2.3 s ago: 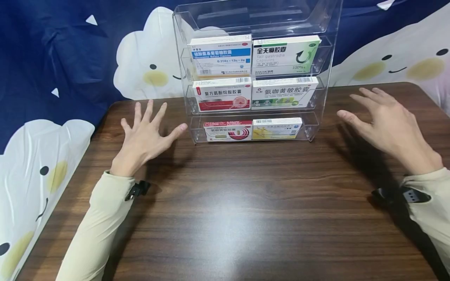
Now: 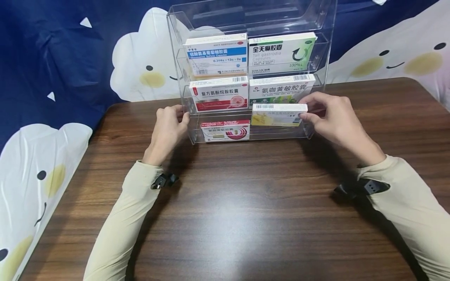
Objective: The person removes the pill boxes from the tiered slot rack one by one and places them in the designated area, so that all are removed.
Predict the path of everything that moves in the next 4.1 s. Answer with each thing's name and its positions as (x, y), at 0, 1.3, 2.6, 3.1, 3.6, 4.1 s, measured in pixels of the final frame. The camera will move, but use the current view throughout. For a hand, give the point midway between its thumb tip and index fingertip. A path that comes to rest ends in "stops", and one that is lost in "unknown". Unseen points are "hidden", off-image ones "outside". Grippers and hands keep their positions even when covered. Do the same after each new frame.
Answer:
yellow and white pill box: (278, 115) (275, 126) (275, 150) stops
right hand: (306, 111) (302, 118) (302, 141) (286, 158) stops

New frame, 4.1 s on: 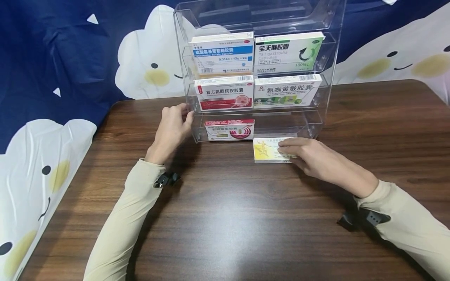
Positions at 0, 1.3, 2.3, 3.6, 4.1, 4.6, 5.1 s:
white pill box with pink rings: (229, 130) (229, 130) (231, 130) (234, 129) (235, 123) (237, 125) (233, 131)
right hand: (290, 156) (263, 125) (258, 129) (261, 127) (264, 117) (265, 120) (261, 128)

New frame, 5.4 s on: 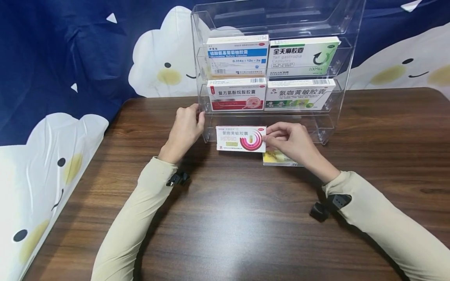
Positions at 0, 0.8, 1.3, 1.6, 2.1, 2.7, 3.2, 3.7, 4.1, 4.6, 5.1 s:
white pill box with pink rings: (241, 139) (236, 151) (236, 155) (237, 154) stops
right hand: (269, 137) (261, 145) (251, 162) (255, 164) (258, 161) (261, 161) (262, 162) (262, 145) (309, 95) (327, 85) (335, 83)

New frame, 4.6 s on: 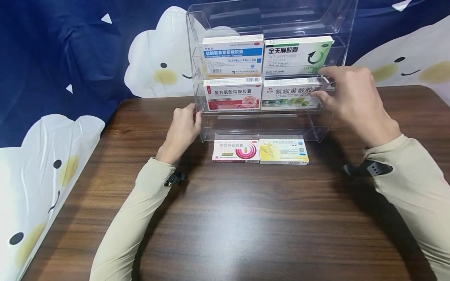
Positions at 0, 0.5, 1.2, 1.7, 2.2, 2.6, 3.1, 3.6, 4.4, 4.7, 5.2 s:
white pill box with green picture strip: (295, 93) (296, 91) (302, 81) (300, 89) (304, 109) (308, 129) (300, 155) (295, 176) stops
right hand: (321, 84) (329, 81) (338, 71) (339, 82) (343, 102) (346, 119) (332, 146) (325, 166) (323, 167) (323, 166) (308, 186)

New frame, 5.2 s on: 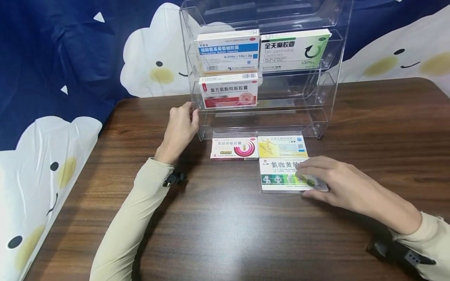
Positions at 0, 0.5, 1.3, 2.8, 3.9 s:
red and white pill box: (229, 91) (229, 91) (229, 91) (230, 91) (259, 93)
right hand: (306, 183) (308, 184) (306, 150) (260, 89) (293, 91)

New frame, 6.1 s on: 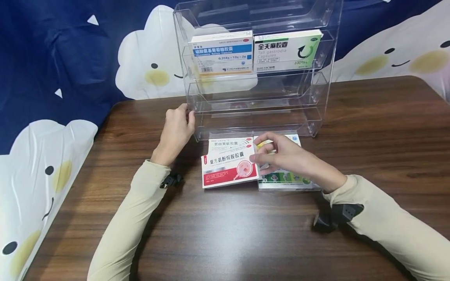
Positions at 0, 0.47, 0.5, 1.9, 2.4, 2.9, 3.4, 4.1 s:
red and white pill box: (230, 166) (226, 175) stops
right hand: (257, 153) (253, 156) (253, 157) (234, 181) (235, 181) (238, 173) (307, 80) (318, 31)

